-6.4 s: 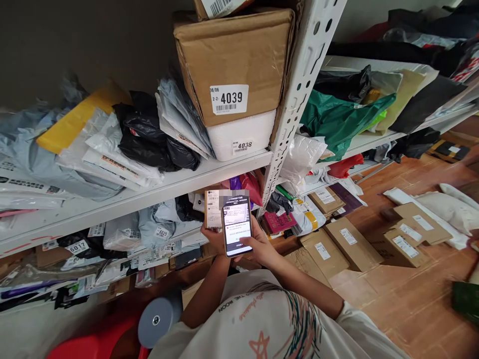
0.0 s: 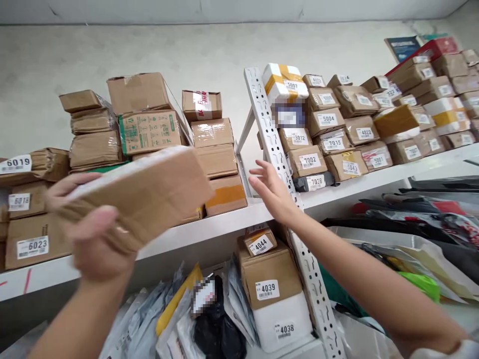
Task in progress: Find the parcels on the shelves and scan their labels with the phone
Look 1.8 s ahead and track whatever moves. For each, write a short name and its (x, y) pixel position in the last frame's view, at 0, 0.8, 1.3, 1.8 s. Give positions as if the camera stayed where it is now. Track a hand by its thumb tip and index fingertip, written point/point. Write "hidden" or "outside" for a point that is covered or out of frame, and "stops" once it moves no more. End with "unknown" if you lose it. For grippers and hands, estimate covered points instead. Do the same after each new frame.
long cardboard box with white end label: hidden (285, 179) (273, 169) hidden
right hand: (249, 176)/(253, 162) (284, 199)/(308, 165) (283, 163)/(291, 158) unknown

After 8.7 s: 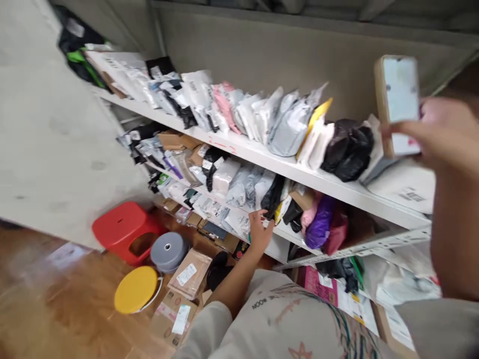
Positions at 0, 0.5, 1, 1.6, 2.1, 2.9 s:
smartphone: (399, 105) (366, 282) (355, 266) (311, 234) (317, 227) (318, 226)
right hand: (376, 128)/(390, 133) (398, 292)/(362, 268) (385, 279)/(364, 264) (329, 238)/(309, 227) (338, 228)/(314, 221) (333, 231)/(314, 220)

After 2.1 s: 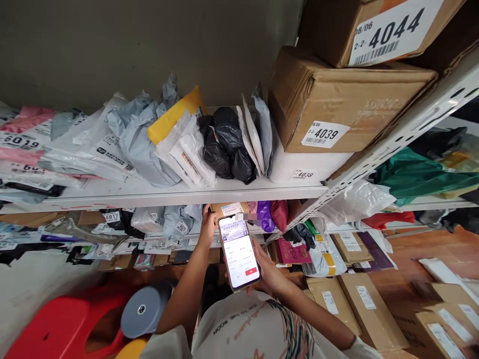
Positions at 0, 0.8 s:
right hand: (252, 248)/(241, 237) (248, 257)/(238, 238)

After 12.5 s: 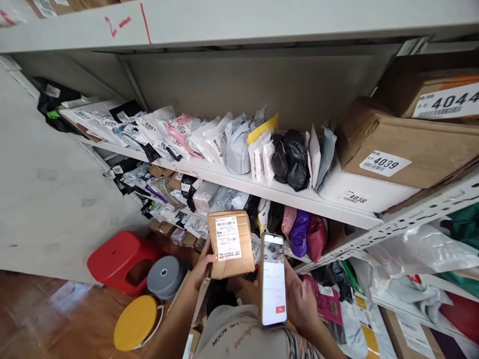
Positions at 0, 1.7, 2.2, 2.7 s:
smartphone: (273, 279) (232, 262) (242, 256) (265, 245)
flat brown cardboard parcel with white label: (231, 243) hidden (211, 234) (188, 241)
right hand: (298, 274)/(268, 255) (245, 262)/(234, 241) (246, 285)/(247, 236) (276, 260)/(265, 228)

